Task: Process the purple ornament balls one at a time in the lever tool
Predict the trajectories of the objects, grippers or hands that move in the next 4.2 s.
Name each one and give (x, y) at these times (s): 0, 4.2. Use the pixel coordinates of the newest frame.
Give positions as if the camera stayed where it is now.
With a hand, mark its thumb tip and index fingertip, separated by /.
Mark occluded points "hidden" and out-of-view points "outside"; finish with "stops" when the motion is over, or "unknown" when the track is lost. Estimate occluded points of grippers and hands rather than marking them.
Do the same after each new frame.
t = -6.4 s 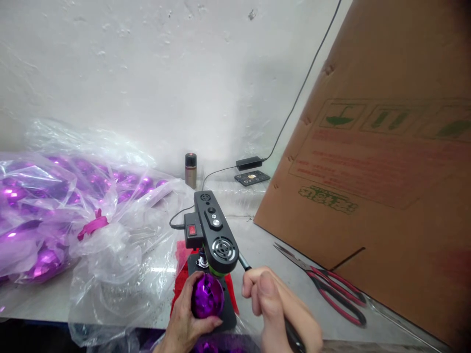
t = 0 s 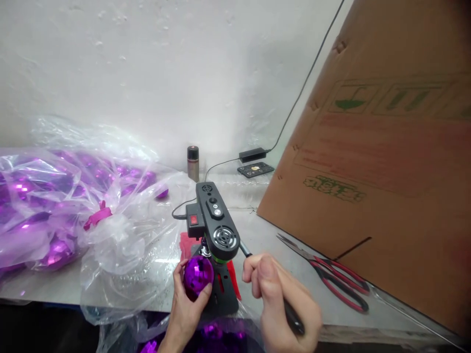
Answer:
purple ornament ball: (199, 277) (218, 281)
left hand: (204, 278)/(186, 261) (220, 296)/(211, 260)
right hand: (259, 260)/(254, 302) (268, 265)/(251, 306)

